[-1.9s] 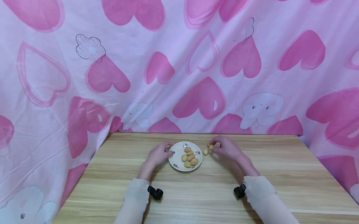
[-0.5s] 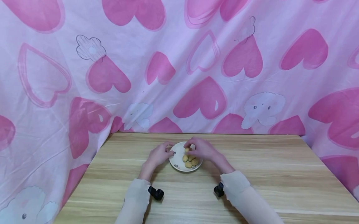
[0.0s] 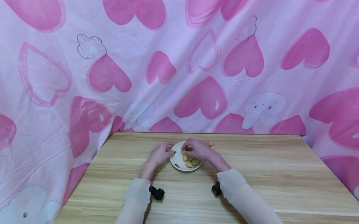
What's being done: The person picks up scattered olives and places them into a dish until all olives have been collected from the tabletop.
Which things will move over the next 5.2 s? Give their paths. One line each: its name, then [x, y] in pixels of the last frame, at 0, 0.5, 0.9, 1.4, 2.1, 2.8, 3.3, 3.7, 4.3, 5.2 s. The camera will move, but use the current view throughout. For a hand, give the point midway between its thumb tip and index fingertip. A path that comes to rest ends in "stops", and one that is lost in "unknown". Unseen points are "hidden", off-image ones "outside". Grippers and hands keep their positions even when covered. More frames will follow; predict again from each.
tan oval olive: [211, 144] [211, 144] [211, 144] [211, 144] [211, 144] [211, 144] [211, 144] [208, 144] [208, 143] [190, 151]
right hand: [183, 153] [187, 150] [197, 147] [205, 145] [212, 143] [211, 143] [211, 143] [210, 144] [209, 144] [191, 153]

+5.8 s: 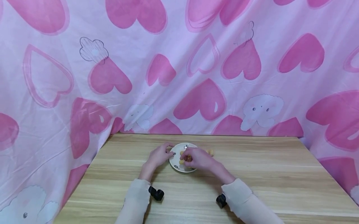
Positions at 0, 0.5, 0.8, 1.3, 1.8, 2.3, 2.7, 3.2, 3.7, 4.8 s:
tan oval olive: [211, 152] [211, 152] [211, 152] [211, 152] [211, 152] [211, 152] [211, 152] [210, 151] [203, 151] [180, 157]
right hand: [183, 163] [182, 167] [187, 163] [195, 156] [203, 152] [209, 152] [211, 154] [209, 152] [202, 153] [179, 159]

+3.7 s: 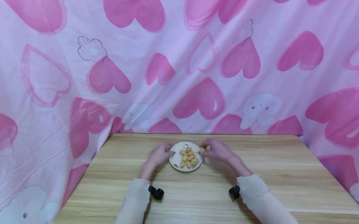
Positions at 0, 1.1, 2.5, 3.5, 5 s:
tan oval olive: [203, 150] [180, 156] [176, 160] stops
tan oval olive: hidden hidden hidden [205, 151] [189, 148]
right hand: [201, 152] [179, 158] [194, 149] [205, 154] [189, 149]

